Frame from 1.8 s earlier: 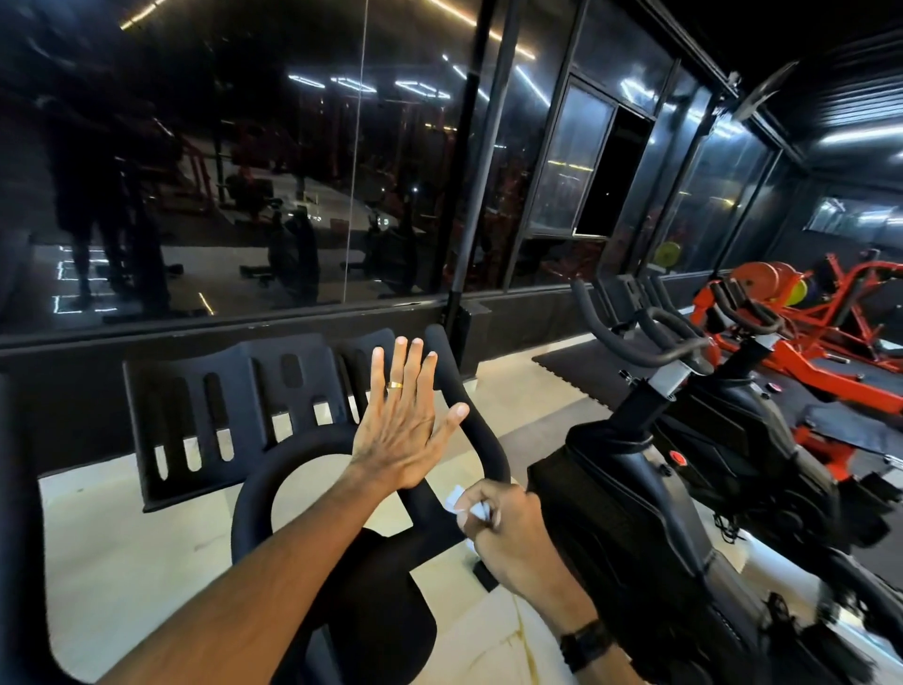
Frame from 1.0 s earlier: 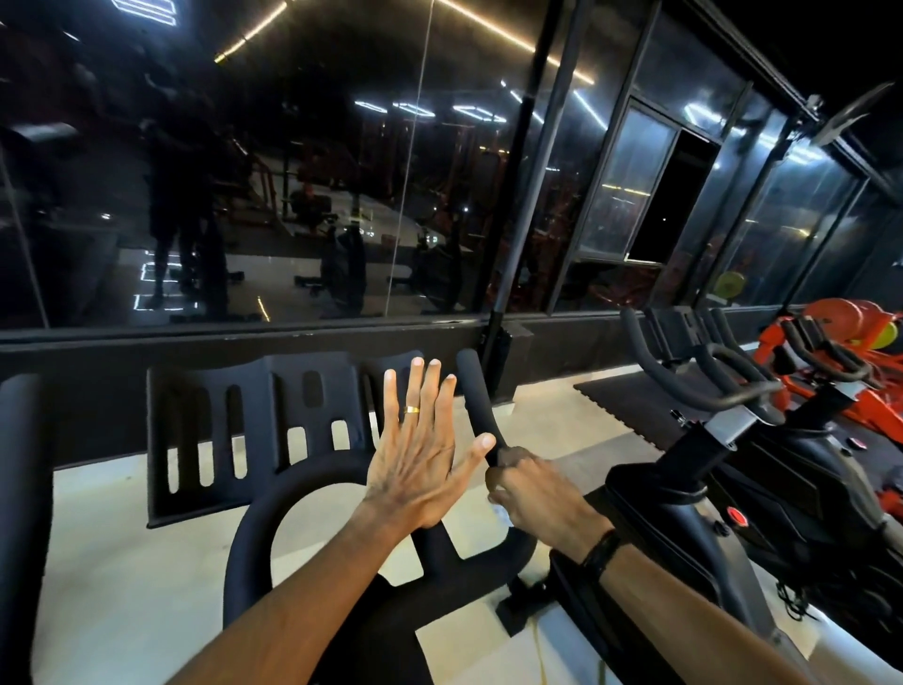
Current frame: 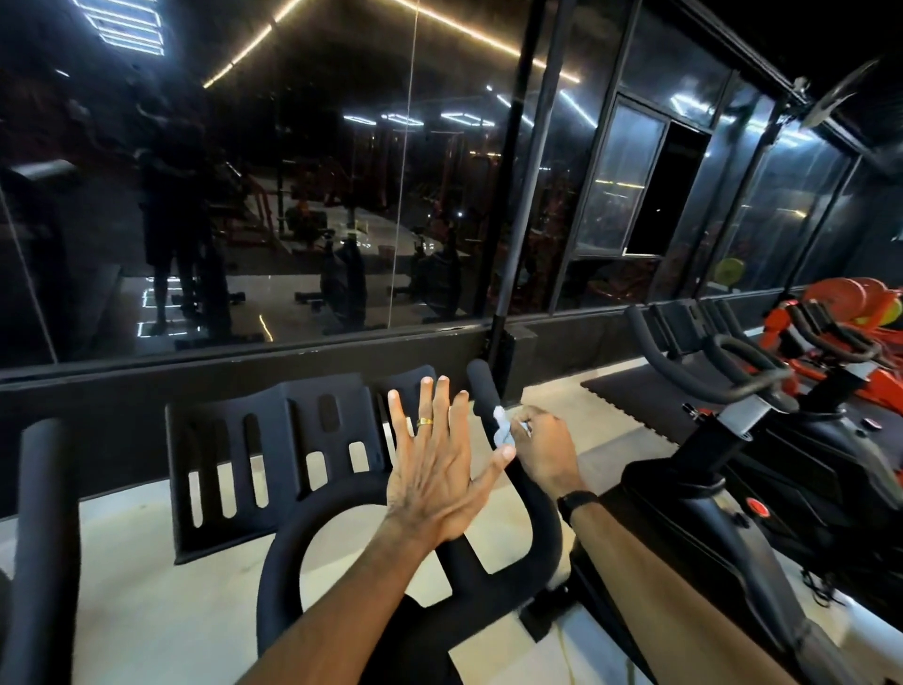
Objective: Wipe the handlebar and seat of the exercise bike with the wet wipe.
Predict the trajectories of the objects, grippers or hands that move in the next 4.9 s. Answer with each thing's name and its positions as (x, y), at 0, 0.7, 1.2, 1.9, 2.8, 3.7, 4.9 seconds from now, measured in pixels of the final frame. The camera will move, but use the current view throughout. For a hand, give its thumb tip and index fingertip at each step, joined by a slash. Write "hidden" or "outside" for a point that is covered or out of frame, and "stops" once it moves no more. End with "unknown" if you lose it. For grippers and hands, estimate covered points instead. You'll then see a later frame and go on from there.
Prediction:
white wet wipe: (505, 428) (513, 546) outside hidden hidden hidden hidden
left hand: (512, 444)/(459, 393) (514, 547)/(467, 469) outside unknown
right hand: (509, 417)/(512, 433) (527, 544)/(527, 547) outside unknown

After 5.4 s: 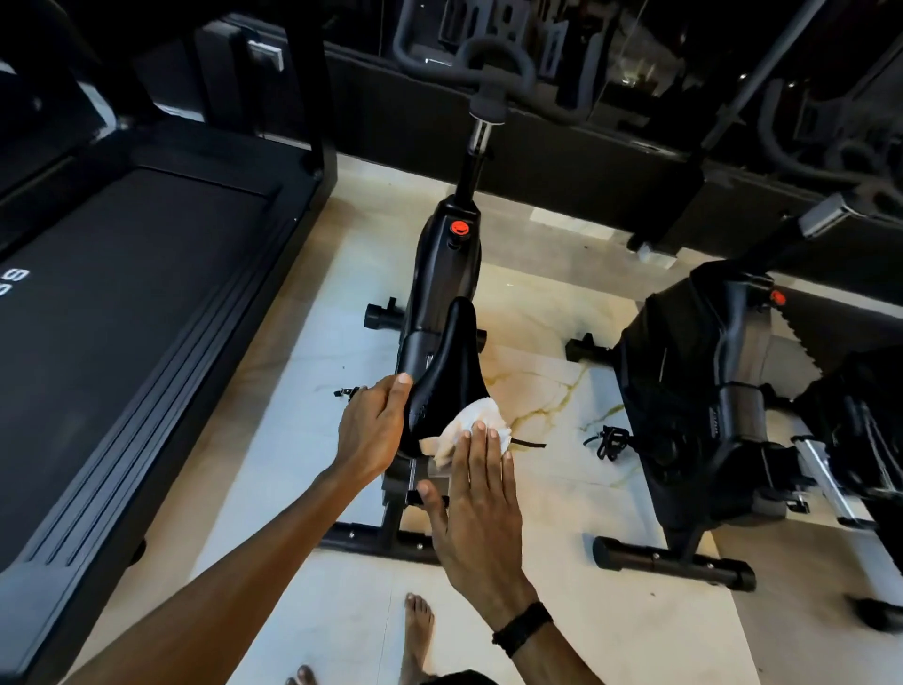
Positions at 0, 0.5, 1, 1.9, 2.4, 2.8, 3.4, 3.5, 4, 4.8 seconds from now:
white wet wipe: (470, 431) (459, 337) (450, 308) (453, 318) (480, 392) (492, 443) (441, 457) (444, 455) (441, 430) (447, 311)
left hand: (404, 372)/(413, 402) (415, 398)/(415, 373) (413, 400)/(406, 378) (400, 382)/(410, 377) (399, 383)/(416, 384) (396, 381)/(415, 384) (389, 378)/(414, 379) (389, 376)/(414, 380) (383, 375)/(415, 378) (354, 368)/(378, 372)
right hand: (429, 476)/(466, 437) (436, 357)/(462, 325) (442, 327)/(462, 305) (433, 331)/(466, 309) (483, 408)/(480, 391) (459, 483)/(504, 442) (415, 515)/(431, 461) (419, 511)/(435, 459) (406, 477)/(444, 417) (390, 345)/(431, 353)

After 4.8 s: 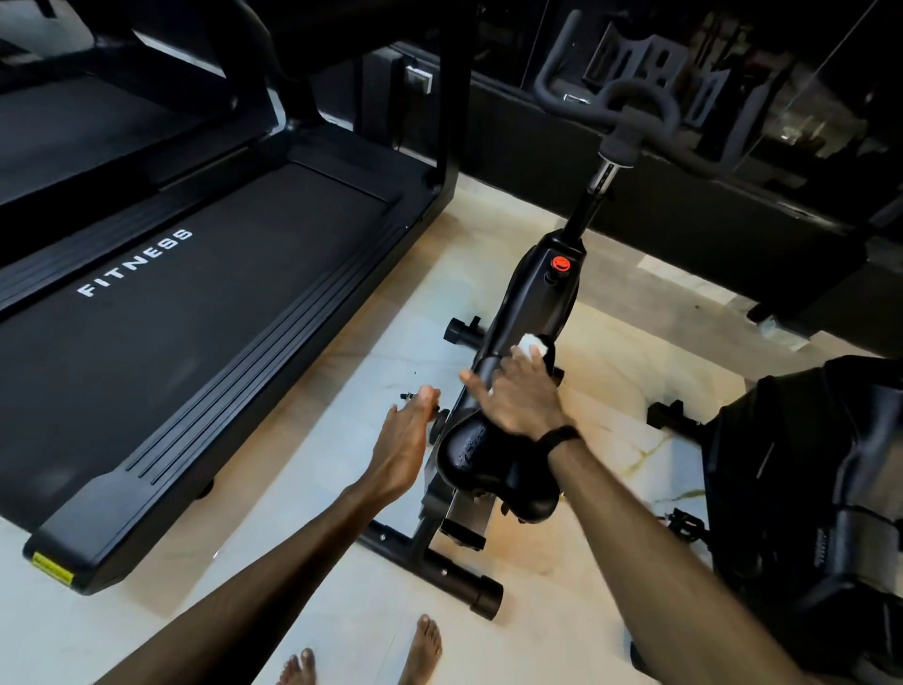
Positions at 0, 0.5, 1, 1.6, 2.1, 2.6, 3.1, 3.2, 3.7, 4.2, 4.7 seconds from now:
white wet wipe: (529, 349) (485, 423) (483, 405) (478, 465) (478, 458) (529, 355) (502, 395) (479, 438) (516, 403) (539, 398) (547, 438)
left hand: (424, 385)/(446, 393) (405, 382)/(433, 390) (401, 385)/(435, 394) (431, 377)/(458, 396) (429, 373)/(458, 393) (415, 373)/(442, 394) (412, 382)/(459, 413) (409, 378)/(455, 410) (422, 394)/(452, 420) (423, 396)/(449, 419) (478, 395)/(476, 403)
right hand: (464, 370)/(503, 387) (455, 446)/(486, 402) (418, 445)/(450, 435) (462, 536)/(462, 486) (432, 505)/(472, 445) (490, 364)/(523, 345) (460, 425)/(496, 390) (442, 476)/(479, 427) (491, 412)/(541, 387) (523, 415)/(542, 391) (556, 434)/(553, 477)

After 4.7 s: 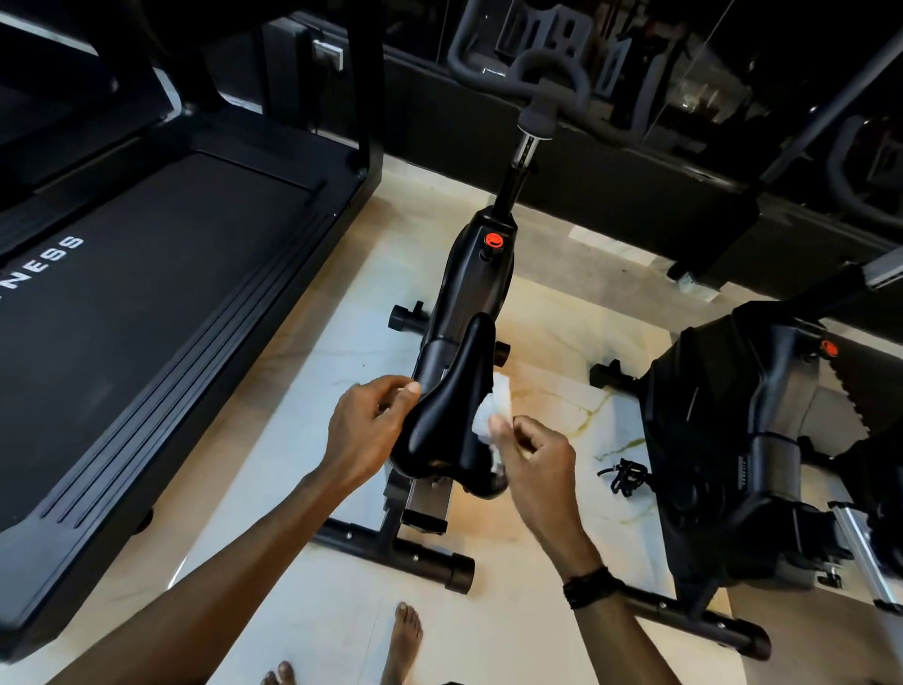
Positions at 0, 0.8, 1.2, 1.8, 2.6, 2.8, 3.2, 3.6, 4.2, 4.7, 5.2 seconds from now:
white wet wipe: (494, 414) (513, 409) (482, 417) (474, 419) (567, 395) (497, 392) (476, 432) (464, 409) (477, 395) (481, 423) (474, 464)
left hand: (421, 381)/(421, 388) (485, 411)/(474, 402) (458, 388)/(454, 389) (486, 395)/(475, 389) (420, 349)/(443, 369) (425, 350)/(441, 363) (469, 392)/(461, 384) (442, 376)/(434, 377) (480, 375)/(472, 371) (463, 349)/(488, 380) (369, 332)/(403, 358)
right hand: (502, 408)/(503, 451) (527, 395)/(492, 399) (514, 419)/(498, 405) (456, 423)/(488, 406) (522, 409)/(509, 406) (512, 383)/(508, 395) (478, 419)/(468, 394) (489, 390)/(496, 400) (482, 376)/(465, 371) (481, 395)/(474, 381) (437, 499)/(445, 450)

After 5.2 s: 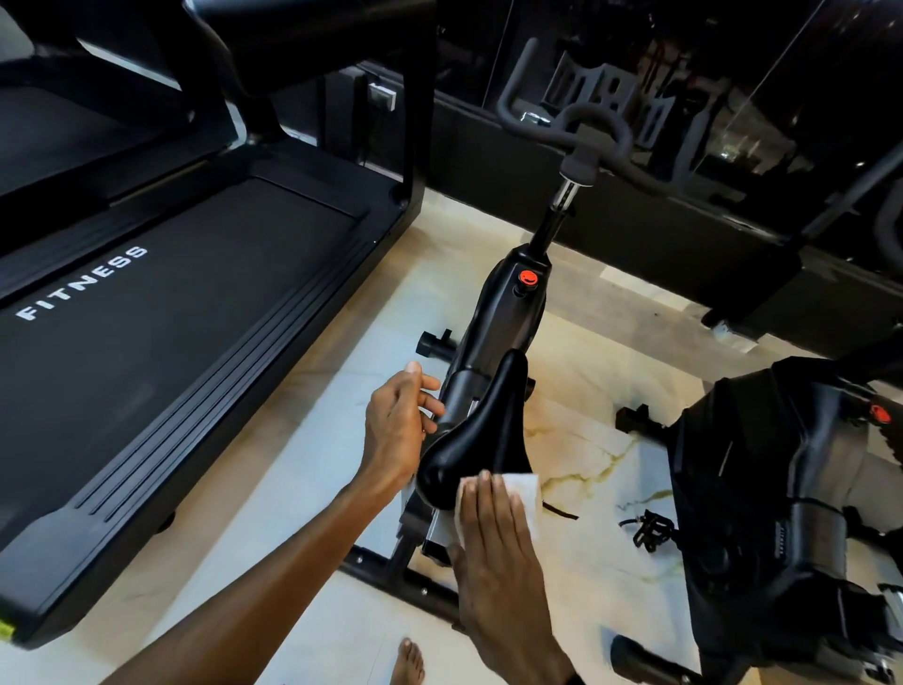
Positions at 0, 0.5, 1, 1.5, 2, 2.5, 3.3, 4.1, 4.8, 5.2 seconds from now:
white wet wipe: (499, 501) (486, 441) (489, 408) (498, 397) (491, 412) (503, 464) (506, 399) (512, 502) (508, 462) (505, 391)
left hand: (408, 362)/(439, 389) (440, 384)/(450, 401) (444, 395)/(450, 399) (449, 397)/(447, 396) (449, 398)/(445, 396) (448, 399)/(447, 398) (445, 396)/(444, 399) (447, 400)/(450, 404) (446, 400)/(448, 402) (441, 399)/(442, 399)
right hand: (460, 534)/(471, 485) (467, 440)/(496, 397) (483, 376)/(515, 351) (503, 337)/(527, 320) (482, 402)/(517, 369) (477, 507)/(503, 457) (487, 359)/(508, 335) (496, 514)/(522, 469) (510, 386)/(535, 375) (498, 329)/(498, 346)

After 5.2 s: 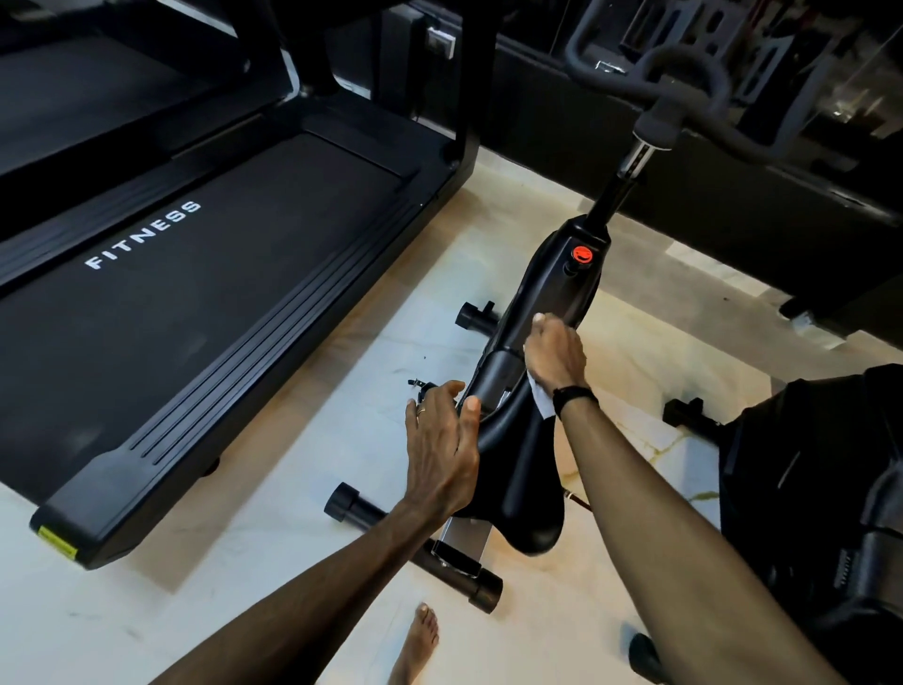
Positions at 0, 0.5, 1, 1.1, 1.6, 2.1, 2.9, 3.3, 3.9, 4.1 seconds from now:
white wet wipe: (542, 387) (533, 411) (529, 401) (510, 428) (487, 459) (528, 465) (535, 373) (539, 373) (517, 472) (550, 513)
left hand: (465, 397)/(469, 393) (456, 400)/(456, 388) (415, 405)/(421, 394) (400, 405)/(407, 396) (402, 394)/(415, 389) (424, 395)/(437, 397) (443, 387)/(452, 390) (438, 387)/(444, 388) (384, 394)/(403, 397) (410, 418)/(427, 416)
right hand: (540, 317)/(538, 335) (455, 408)/(455, 436) (495, 383)/(505, 391) (479, 403)/(488, 418) (421, 492)/(424, 461) (494, 519)/(512, 462) (556, 352)/(559, 367) (494, 377)/(502, 395) (486, 518)/(450, 467) (545, 551)/(523, 493)

